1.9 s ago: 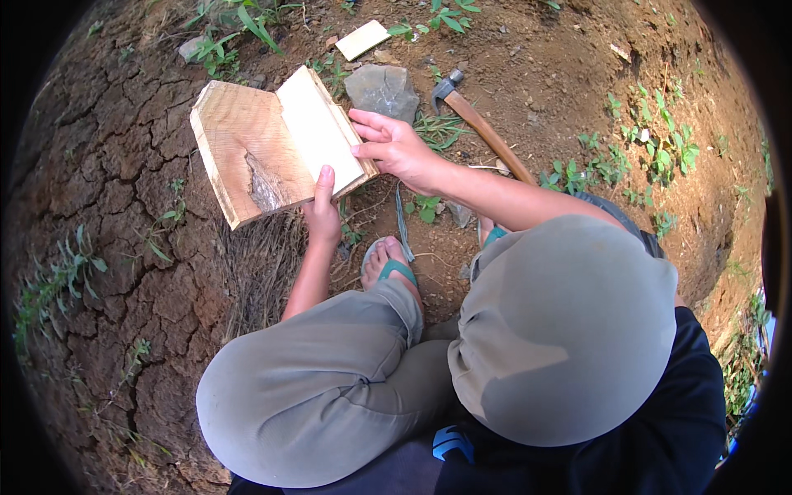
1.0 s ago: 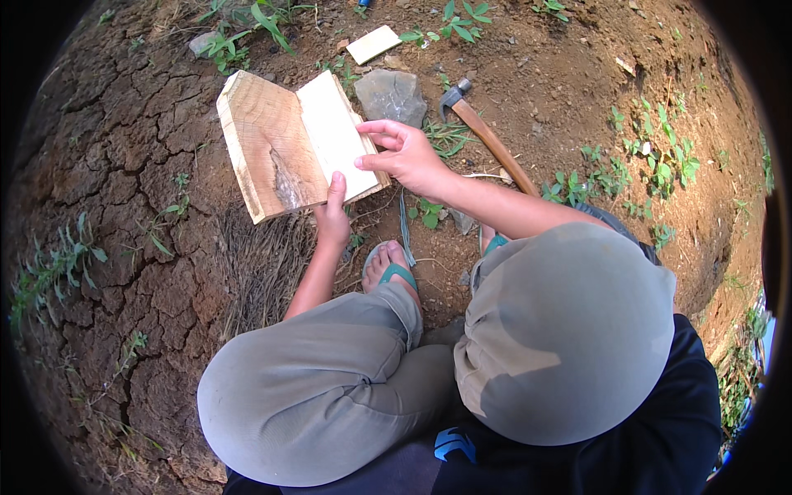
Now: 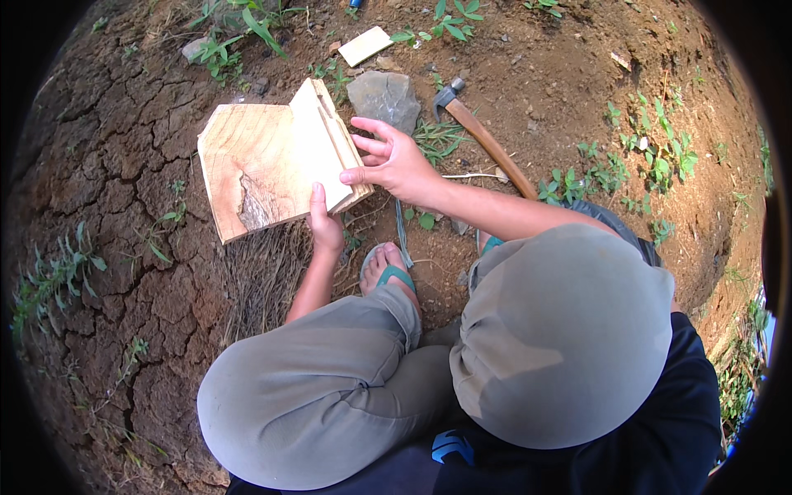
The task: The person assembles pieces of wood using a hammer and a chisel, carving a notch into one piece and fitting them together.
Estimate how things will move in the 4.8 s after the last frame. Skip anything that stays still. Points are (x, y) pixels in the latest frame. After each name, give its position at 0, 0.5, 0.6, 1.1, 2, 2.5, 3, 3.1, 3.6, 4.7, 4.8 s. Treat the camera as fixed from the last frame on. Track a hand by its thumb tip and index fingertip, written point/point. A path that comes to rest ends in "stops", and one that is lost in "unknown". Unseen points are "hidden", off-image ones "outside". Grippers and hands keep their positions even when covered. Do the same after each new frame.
L-shaped notched wooden assembly: (265, 163) (265, 165) (268, 166) (279, 168) (271, 160) (265, 159) (267, 156) (266, 158) (282, 155) (330, 150) (337, 148)
pale rectangular wooden plank: (321, 146) (321, 143) (323, 136) (331, 130) (316, 144) (314, 140) (321, 137) (323, 135) (339, 126) (380, 130) (382, 128)
left hand: (309, 185)/(325, 166) (319, 186)/(329, 169) (329, 183)/(331, 170) (344, 179)/(336, 169) (317, 184)/(339, 170) (314, 184)/(340, 167) (319, 182)/(336, 167) (324, 182)/(332, 171) (350, 181)/(336, 172) (307, 133)/(302, 114) (309, 133)/(305, 114)
right hand: (345, 175)/(354, 122) (356, 171)/(356, 119) (361, 167)/(361, 113) (375, 164)/(368, 107) (349, 189)/(350, 105) (348, 190)/(350, 107) (351, 185)/(352, 108) (355, 180)/(355, 106) (351, 180)/(370, 91) (404, 164)/(402, 101) (404, 166)/(403, 102)

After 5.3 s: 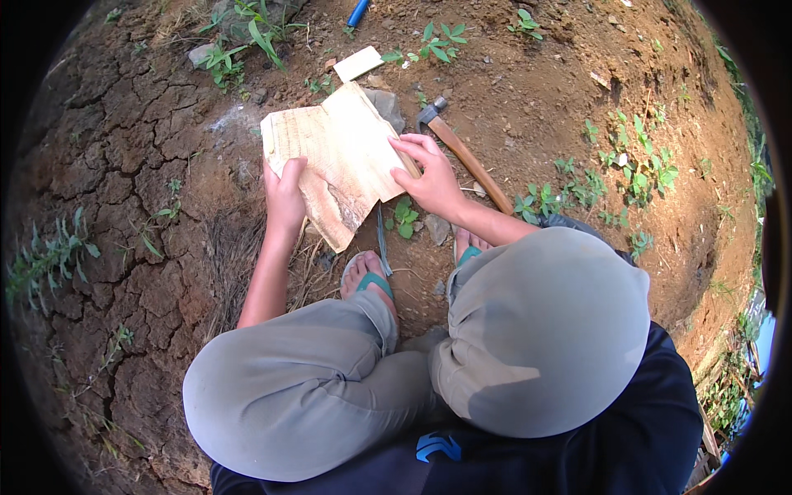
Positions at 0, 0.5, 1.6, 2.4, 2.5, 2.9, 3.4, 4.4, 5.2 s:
L-shaped notched wooden assembly: (332, 163) (337, 163) (304, 146) (313, 172) (314, 175) (287, 145) (348, 138) (325, 171) (333, 164)
pale rectangular wooden plank: (369, 145) (372, 144) (358, 183) (355, 158) (349, 160) (342, 172) (311, 182) (440, 122) (437, 180)
left hand: (299, 158)/(297, 139) (322, 170)/(286, 134) (284, 162)/(307, 139) (286, 144)/(290, 126) (282, 147)/(287, 129) (271, 152)/(294, 134) (259, 174)/(286, 153) (290, 180)/(284, 164) (302, 181)/(284, 156)
right hand: (396, 171)/(392, 139) (399, 174)/(399, 144) (380, 173)/(382, 162) (381, 151)/(373, 126) (374, 156)/(365, 127) (361, 173)/(351, 144) (332, 217)/(323, 175) (443, 122)/(446, 110) (441, 190)/(449, 160)

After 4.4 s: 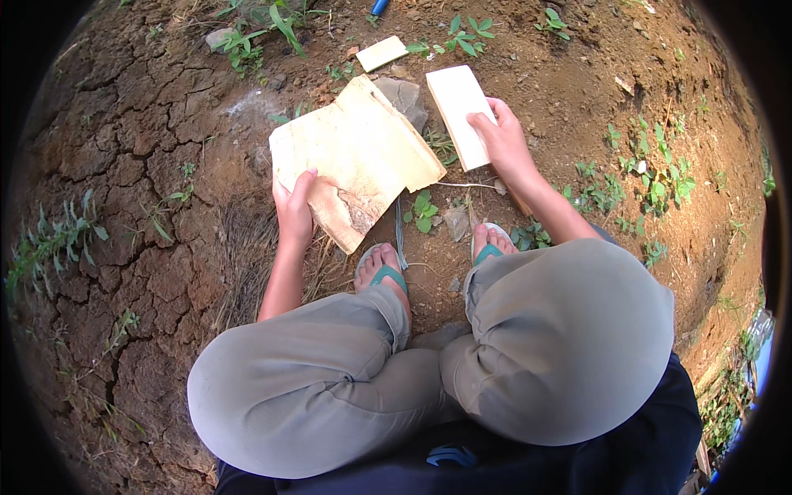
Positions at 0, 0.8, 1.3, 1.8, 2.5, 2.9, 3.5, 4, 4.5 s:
L-shaped notched wooden assembly: (344, 161) (352, 155) (351, 156) (357, 157) (347, 191) (322, 201) (313, 184) (319, 171) (330, 158)
pale rectangular wooden plank: (463, 116) (455, 175) (460, 178) stops
left hand: (307, 169)/(302, 152) (320, 170)/(302, 144) (329, 163)/(310, 139) (330, 175)/(314, 154) (268, 188)/(290, 176) (293, 195)/(282, 163) (286, 181)/(277, 162) (307, 172)/(277, 141) (315, 140)/(297, 119)
right hand: (467, 117)/(470, 105) (461, 185)/(469, 156) (450, 156)/(456, 131) (409, 172)/(425, 149) (407, 174)/(404, 145) (375, 164)/(358, 137) outside (392, 9)/(377, 6) outside

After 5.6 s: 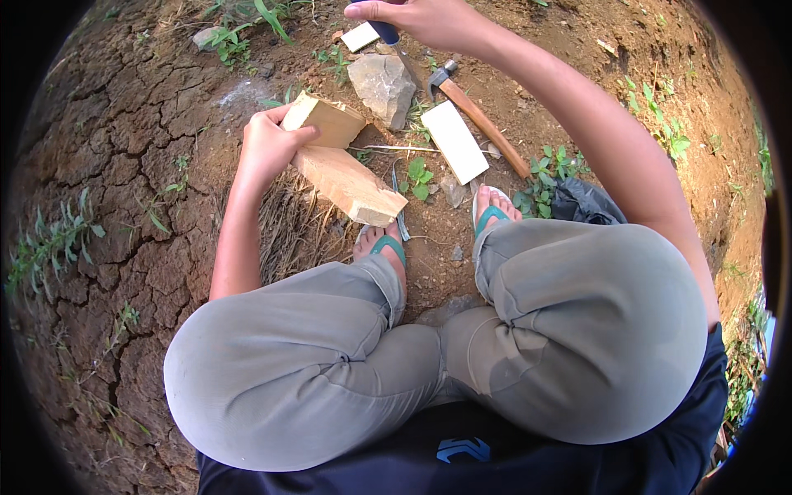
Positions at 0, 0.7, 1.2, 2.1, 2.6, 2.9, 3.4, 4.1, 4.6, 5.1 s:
L-shaped notched wooden assembly: (332, 167) (356, 173) (355, 175) (376, 183) stops
blue-handled chisel: (387, 33) (392, 40) (389, 43) (405, 49) (403, 57) (379, 71) (400, 70) (404, 64) (410, 62) (402, 62)
left hand: (313, 131)/(308, 110) (343, 143)/(335, 120) (334, 148)/(330, 124) (365, 155)/(351, 121) (353, 94)/(350, 41) (359, 105)/(354, 59) (371, 100)/(355, 59) (372, 94)/(366, 68) (362, 82)/(332, 38) (363, 77)/(338, 32)
right hand: (350, 9)/outside (350, 22)/(369, 7) (329, 51)/(346, 12) (350, 47)/(357, 20) (344, 77)/(344, 36) (338, 100)/(333, 54) (343, 90)/(363, 44) (366, 85)/(366, 44) (397, 55)/(338, 36) (367, 66)/(327, 35)

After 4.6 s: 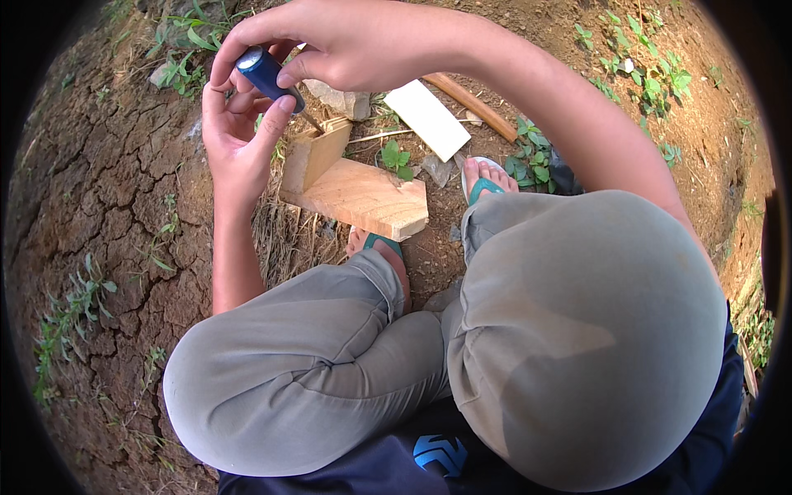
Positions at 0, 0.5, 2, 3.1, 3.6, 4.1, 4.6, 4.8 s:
blue-handled chisel: (280, 88) (285, 82) (264, 84) (253, 84) (268, 82) (260, 93) stops
wooden-handled claw hammer: (465, 98) (465, 98) (447, 82) outside (351, 8) (305, 28) (272, 14) (251, 17)
left hand: (289, 96)/(247, 61) (291, 88)/(254, 50) (279, 76)/(272, 66) (241, 78)/(265, 67) (272, 78)/(285, 67) (261, 91)/(275, 79) (257, 99)/(274, 82) (256, 98)/(274, 82)
right hand: (295, 66)/(225, 75) (276, 86)/(224, 71) (469, 85)/(470, 71) (428, 20)/(444, 36) (453, 31)/outside (434, 56)/outside (407, 47)/outside (401, 58)/outside

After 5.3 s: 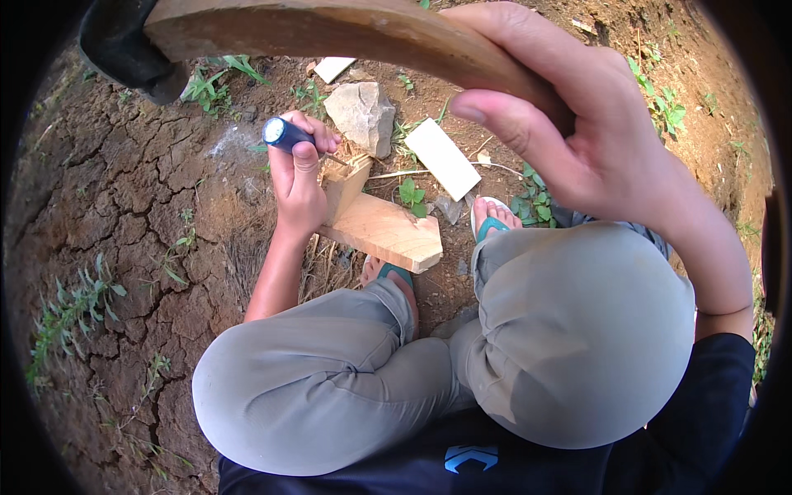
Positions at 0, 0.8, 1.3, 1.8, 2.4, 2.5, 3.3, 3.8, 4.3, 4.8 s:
blue-handled chisel: (302, 142) (297, 150) (294, 149) (295, 148) (297, 156) (298, 146) (301, 151) (293, 156) (286, 161) (291, 166)
wooden-handled claw hammer: (309, 25) (307, 87) (293, 76) (317, 112) (310, 99) (314, 99) (335, 108) (314, 145) (302, 131) (291, 139)
left hand: (303, 145)/(314, 125) (292, 163)/(302, 136) (293, 157)/(300, 133) (296, 155)/(300, 135) (300, 154)/(301, 135) (303, 148)/(304, 129) (316, 145)/(309, 134) (303, 149)/(300, 137) (298, 156)/(293, 138) (309, 153)/(300, 139)
right hand: (466, 119)/(430, 59) (450, 143)/(409, 80) (436, 133)/(396, 78) (440, 144)/(392, 89) (437, 140)/(393, 84) (436, 138)/(395, 86) (438, 134)/(395, 78) (443, 158)/(396, 110) (435, 165)/(391, 112) (434, 162)/(388, 108)

